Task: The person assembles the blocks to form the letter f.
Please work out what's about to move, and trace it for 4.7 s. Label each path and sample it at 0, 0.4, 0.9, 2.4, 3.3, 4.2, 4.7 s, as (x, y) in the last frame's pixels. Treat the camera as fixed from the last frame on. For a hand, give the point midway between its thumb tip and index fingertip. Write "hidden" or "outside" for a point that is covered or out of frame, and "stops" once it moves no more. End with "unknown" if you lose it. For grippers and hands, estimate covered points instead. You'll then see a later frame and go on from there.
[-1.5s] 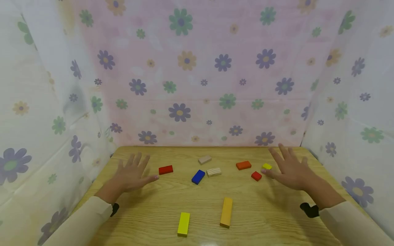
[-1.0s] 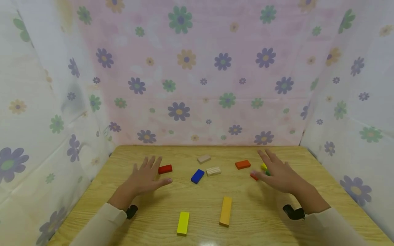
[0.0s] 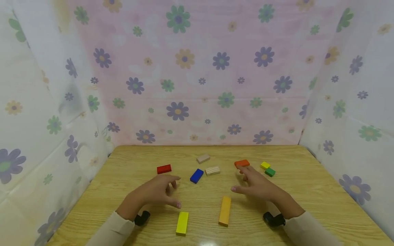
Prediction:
long yellow block: (182, 223) (182, 223) (182, 223) (183, 221) (188, 220) (196, 223) (199, 223)
long light-orange block: (225, 210) (225, 210) (225, 210) (223, 206) (221, 201) (210, 197) (207, 197)
left hand: (185, 192) (186, 209) (186, 218) (184, 224) (188, 223) (196, 227) (199, 228)
right hand: (238, 177) (232, 188) (231, 200) (228, 207) (226, 201) (216, 197) (212, 198)

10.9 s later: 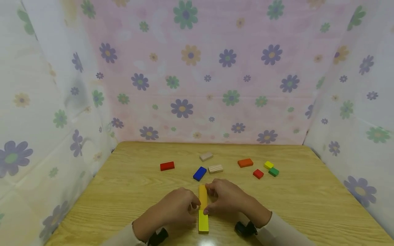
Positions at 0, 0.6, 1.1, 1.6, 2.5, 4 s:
left hand: (202, 216) (200, 181) (202, 170) (201, 171) (201, 174) (204, 178)

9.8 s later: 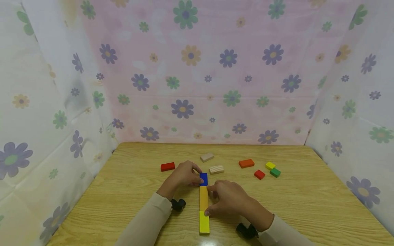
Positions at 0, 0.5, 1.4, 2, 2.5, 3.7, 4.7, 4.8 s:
right hand: (208, 202) (209, 202) (209, 202) (209, 202) (209, 203) (209, 202) (213, 177) (213, 174)

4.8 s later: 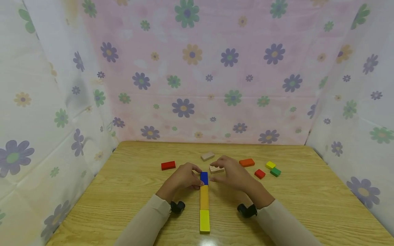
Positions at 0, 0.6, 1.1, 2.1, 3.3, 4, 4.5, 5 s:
right hand: (214, 173) (220, 165) (223, 165) (225, 170) (227, 171) (227, 172) (226, 175) (226, 176)

